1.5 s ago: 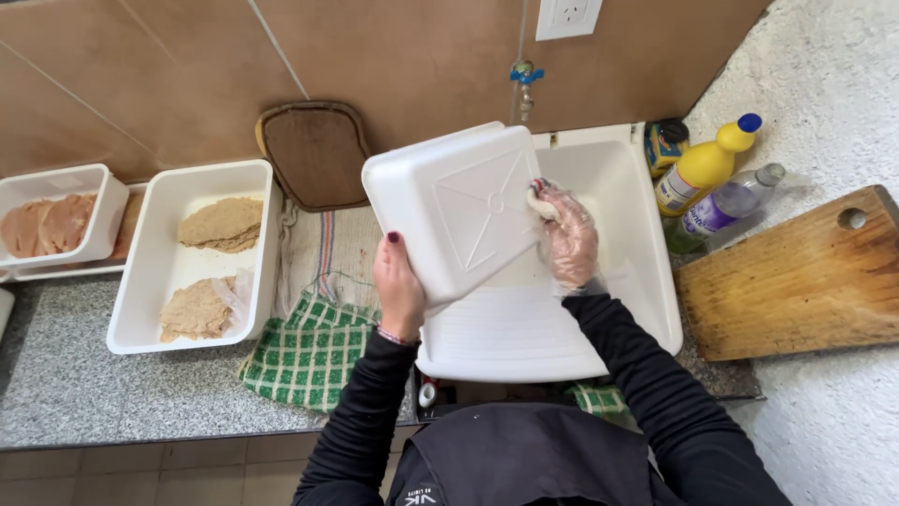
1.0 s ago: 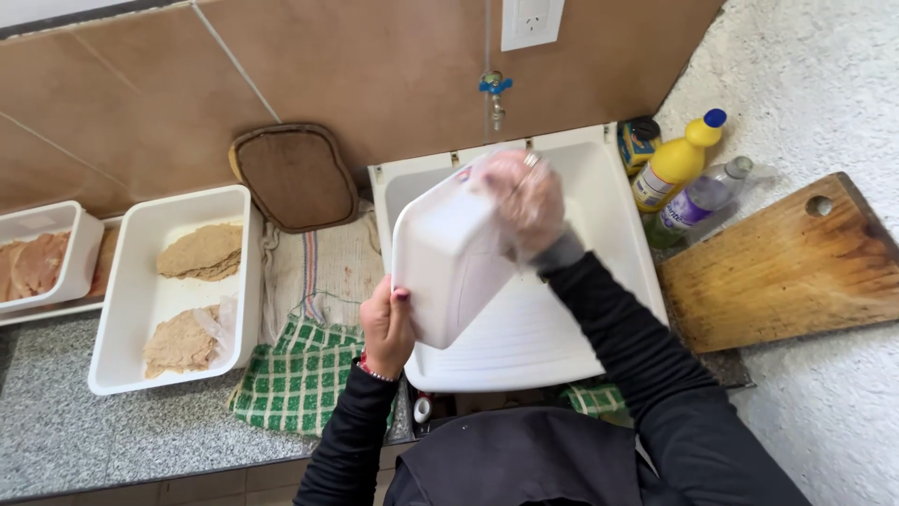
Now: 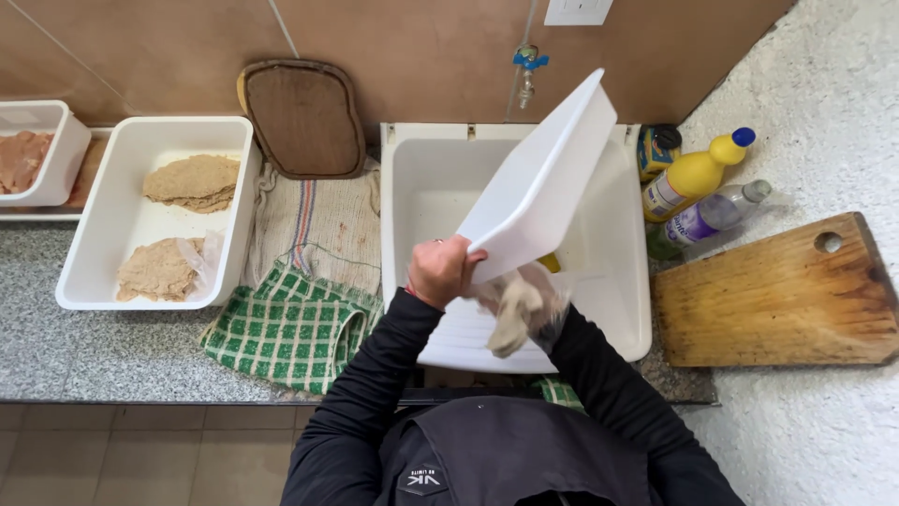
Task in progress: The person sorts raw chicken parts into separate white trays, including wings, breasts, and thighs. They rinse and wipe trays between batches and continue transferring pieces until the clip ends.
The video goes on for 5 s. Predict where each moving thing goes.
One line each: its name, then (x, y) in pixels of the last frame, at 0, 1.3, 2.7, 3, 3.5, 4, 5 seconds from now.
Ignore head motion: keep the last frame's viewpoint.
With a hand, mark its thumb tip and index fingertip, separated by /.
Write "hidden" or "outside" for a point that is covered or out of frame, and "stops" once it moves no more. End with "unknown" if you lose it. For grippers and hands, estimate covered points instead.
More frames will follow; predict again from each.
shallow white plastic tray: (541, 179) (365, 234) (75, 306) outside outside outside outside
white striped wiping cloth: (514, 309) (457, 222) outside outside outside (28, 327) (28, 327)
left hand: (484, 258)/(466, 258) (298, 285)/(261, 256) outside outside outside outside outside
right hand: (513, 269)/(486, 262) (464, 246)/(468, 201) outside outside (14, 354)/outside (31, 290)/(48, 293) (109, 144)/(115, 138)

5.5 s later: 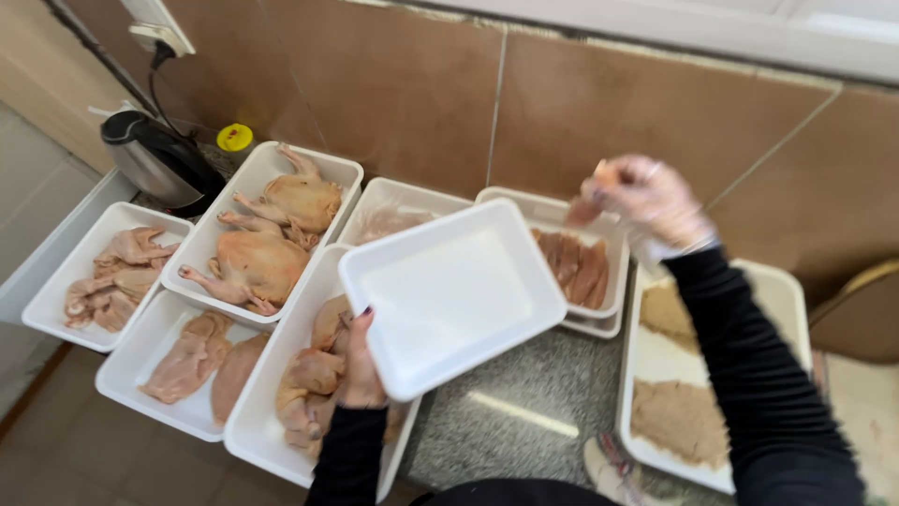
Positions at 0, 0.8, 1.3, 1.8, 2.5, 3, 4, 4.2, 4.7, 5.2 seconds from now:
shallow white plastic tray: (452, 298) (505, 304) (416, 326) (401, 326) (415, 317) (489, 321) (411, 308) (405, 308) (448, 298) (455, 317)
raw chicken strip: (590, 200) (444, 312) (359, 355) (348, 357) (359, 351) (420, 342) (357, 338) (353, 339) (387, 332) (389, 337)
raw chicken strip: hidden hidden hidden hidden (513, 235) (449, 347) (385, 318) (379, 319) (414, 316) (418, 325)
raw chicken strip: hidden hidden hidden hidden hidden hidden hidden hidden (492, 262) (443, 312)
left hand: (368, 319)/(383, 302) (409, 289)/(438, 288) (311, 354)/(330, 335) (307, 358)/(325, 335) (314, 345)/(340, 329) (382, 326)/(411, 315) (314, 336)/(336, 317) (306, 331)/(332, 319) (348, 319)/(371, 307) (349, 324)/(375, 310)
right hand: (593, 193)/(596, 190) (462, 251)/(477, 238) (530, 240)/(536, 240) (498, 269)/(513, 254) (511, 231)/(523, 213) (450, 334)/(447, 311) (531, 280)/(535, 252) (523, 275)/(527, 259) (498, 270)/(495, 257) (463, 246)/(471, 231)

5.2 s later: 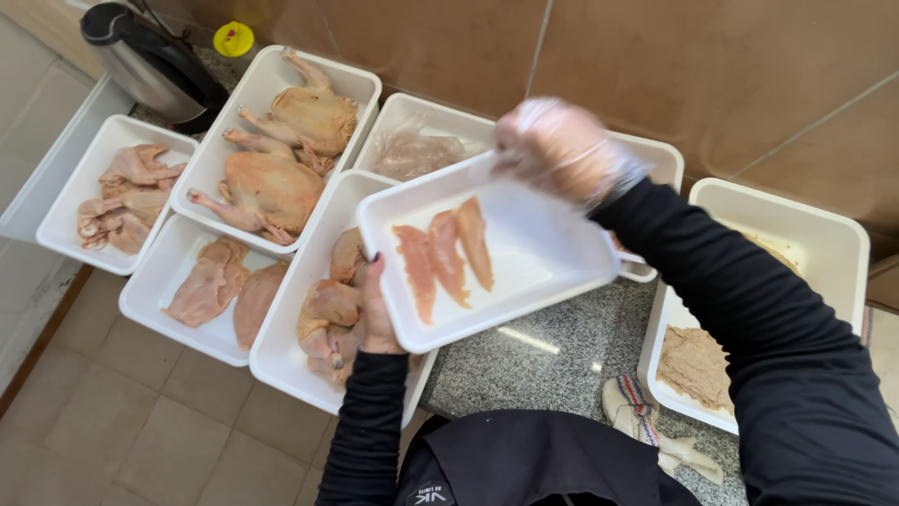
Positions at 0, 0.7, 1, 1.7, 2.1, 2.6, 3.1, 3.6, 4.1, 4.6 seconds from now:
shallow white plastic tray: (487, 247) (423, 243) (422, 239) (442, 233) (466, 245) (433, 249) (445, 244) (454, 238) (481, 236) (463, 247)
raw chicken strip: (417, 268) (369, 277) (368, 275) (381, 269) (395, 272) (375, 277) (388, 268) (396, 260) (418, 258) (403, 270)
raw chicken strip: (448, 256) (396, 257) (394, 253) (410, 250) (427, 260) (403, 260) (418, 252) (424, 245) (447, 245) (432, 257)
raw chicken strip: (475, 242) (421, 238) (419, 235) (433, 233) (454, 244) (428, 246) (443, 238) (451, 233) (472, 234) (458, 245)
raw chicken strip: hidden hidden hidden (577, 176) (500, 247) (457, 234) (473, 228) (480, 224) (501, 225) (486, 236)
raw chicken strip: hidden hidden hidden hidden hidden hidden hidden (617, 193) (576, 213) (511, 229)
left hand: (375, 256)/(401, 239) (316, 273)/(341, 253) (315, 268)/(341, 248) (337, 266)/(361, 246) (353, 261)/(383, 246) (331, 281)/(349, 258) (346, 269)/(362, 251) (356, 256)/(380, 237) (379, 247)/(405, 235) (361, 259)/(383, 245)
right hand: (503, 170)/(512, 152) (546, 179)/(552, 175) (535, 197)/(545, 167) (589, 172)/(587, 152) (492, 235)/(496, 216) (592, 134)/(581, 135) (602, 214)/(621, 202) (598, 206)/(598, 189) (587, 193)/(569, 179) (562, 173)/(591, 146)

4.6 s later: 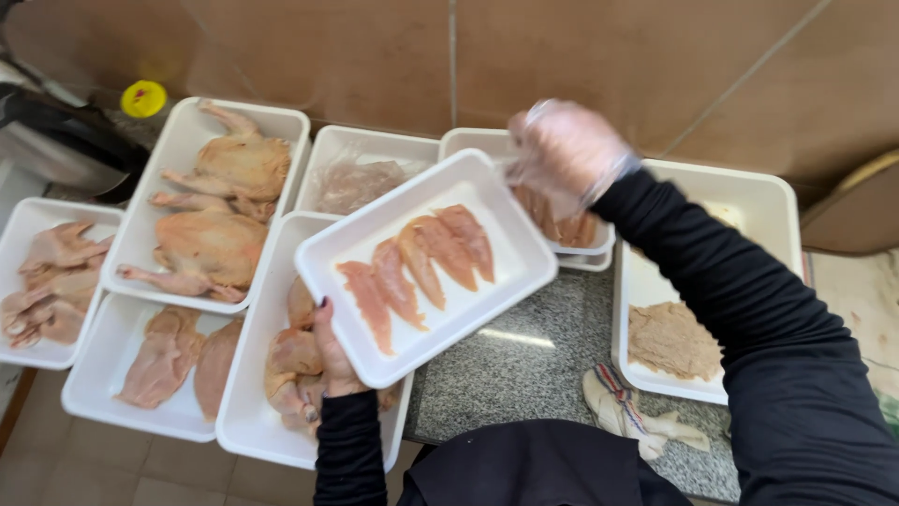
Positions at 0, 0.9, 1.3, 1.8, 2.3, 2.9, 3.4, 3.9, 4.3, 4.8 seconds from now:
shallow white plastic tray: (426, 267) (413, 265) (422, 262) (404, 272) (391, 279) (400, 279) (402, 277) (408, 277) (359, 292) (369, 289)
raw chicken strip: (368, 301) (357, 299) (362, 294) (348, 309) (335, 314) (344, 315) (344, 312) (348, 312) (309, 333) (317, 330)
raw chicken strip: (396, 282) (384, 279) (392, 276) (376, 287) (362, 292) (371, 295) (371, 292) (376, 293) (336, 307) (343, 303)
raw chicken strip: (420, 266) (409, 262) (416, 260) (399, 271) (386, 275) (394, 279) (394, 275) (401, 277) (358, 288) (366, 285)
raw chicken strip: (447, 252) (436, 248) (442, 246) (426, 256) (413, 259) (420, 263) (420, 260) (426, 261) (383, 269) (390, 267)
raw chicken strip: (471, 240) (458, 236) (466, 235) (448, 244) (435, 248) (442, 251) (442, 248) (447, 250) (400, 254) (409, 254)
raw chicken strip: hidden (576, 206) (516, 229) (470, 228) (456, 232) (462, 236) (462, 234) (465, 243) hidden hidden
raw chicken strip: hidden hidden hidden hidden hidden (523, 199) (524, 179) (477, 237) (415, 238) (422, 238)
left hand: (322, 298)/(344, 278) (313, 298)/(336, 279) (323, 295)/(339, 274) (307, 319)/(315, 290) (281, 332)/(300, 310) (295, 314)/(319, 293) (295, 312)/(322, 287) (301, 316)/(323, 293) (267, 347)/(285, 314) (267, 337)/(290, 313)
right hand: (510, 178)/(533, 148) (573, 220)/(575, 202) (529, 205)/(523, 206) (509, 153)/(510, 109) (524, 185)/(537, 175) (504, 209)/(526, 194) (519, 173)/(530, 160) (461, 171)/(468, 157) (500, 169)/(502, 172) (477, 201)/(482, 193)

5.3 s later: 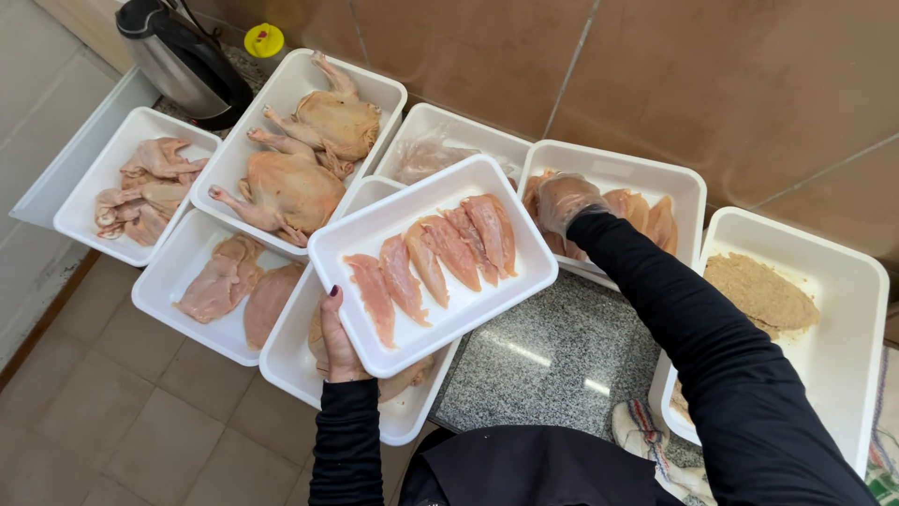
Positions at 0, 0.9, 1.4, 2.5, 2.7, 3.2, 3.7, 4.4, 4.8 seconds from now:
shallow white plastic tray: (433, 266) (481, 269) (415, 275) (462, 255) (475, 252) (469, 273) (409, 279) (421, 262) (465, 248)
raw chicken strip: (372, 294) (414, 281) (360, 304) (396, 279) (408, 275) (403, 289) (355, 310) (360, 295) (396, 277)
raw chicken strip: (402, 278) (444, 270) (389, 285) (426, 267) (438, 263) (432, 276) (383, 289) (388, 276) (426, 264)
raw chicken strip: (427, 264) (472, 261) (413, 272) (452, 257) (463, 252) (456, 268) (403, 277) (412, 264) (449, 252)
raw chicken strip: (452, 252) (500, 259) (440, 259) (477, 247) (490, 245) hidden hidden hidden hidden
raw chicken strip: (473, 243) (523, 260) (459, 250) (497, 239) (510, 240) (506, 256) (453, 255) (460, 241) hidden
raw chicken strip: (541, 208) (515, 227) (475, 237) (518, 231) (534, 235) (531, 245) (474, 239) (481, 226) hidden
raw chicken strip: hidden hidden hidden (584, 197) (540, 198) (478, 262) (425, 270) (432, 254) (470, 245)
raw chicken strip: hidden hidden hidden hidden hidden hidden hidden (530, 195) (511, 204)
left hand: (329, 288)/(354, 270) (376, 271)/(399, 257) (317, 299)/(340, 280) (366, 279)/(373, 254) (376, 273)/(395, 250) (372, 290)/(384, 264) (312, 317)/(327, 286) (315, 288)/(338, 273) (362, 268)/(382, 251)
right hand: (547, 217)/(551, 218) (506, 222)/(512, 195) (568, 225)/(566, 189) (615, 183)/(628, 169) (572, 199)/(575, 181) (516, 166)/(517, 157) (544, 216)/(544, 208) (532, 201)/(533, 192) (525, 204)/(508, 183)

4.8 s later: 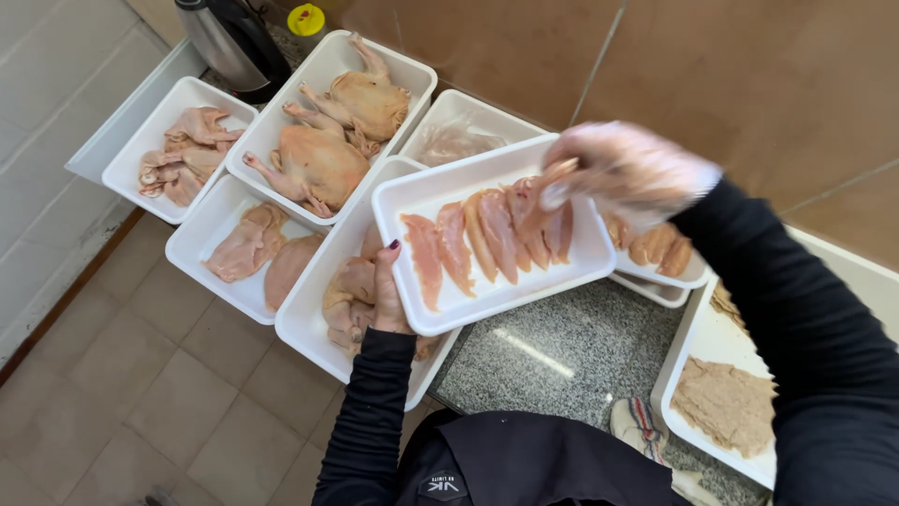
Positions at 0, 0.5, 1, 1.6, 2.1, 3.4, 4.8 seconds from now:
shallow white plastic tray: (493, 235) (515, 260) (472, 255) (491, 251) (517, 238) (419, 273) (548, 262)
raw chicken strip: (424, 256) (444, 263) (416, 271) (430, 267) (446, 252) (362, 294) hidden
raw chicken strip: (499, 232) (522, 251) (488, 249) (504, 247) (521, 238) (437, 267) hidden
raw chicken strip: (546, 193) (486, 256) (451, 257) (467, 253) (486, 243) hidden hidden
raw chicken strip: hidden hidden hidden (633, 228) (653, 215) (404, 273) hidden
left hand: (394, 243)/(413, 230) (410, 253)/(417, 243) (375, 255)/(383, 256) (396, 252)/(413, 244) (418, 238)/(438, 225) (326, 292)/(345, 269) (441, 233)/(466, 239)
right hand: (560, 193)/(546, 172) (519, 158)/(535, 152) (611, 222)/(629, 221) (611, 201)/(631, 199) (649, 195)/(652, 188) (556, 201)/(593, 192) (453, 253)/(460, 226)

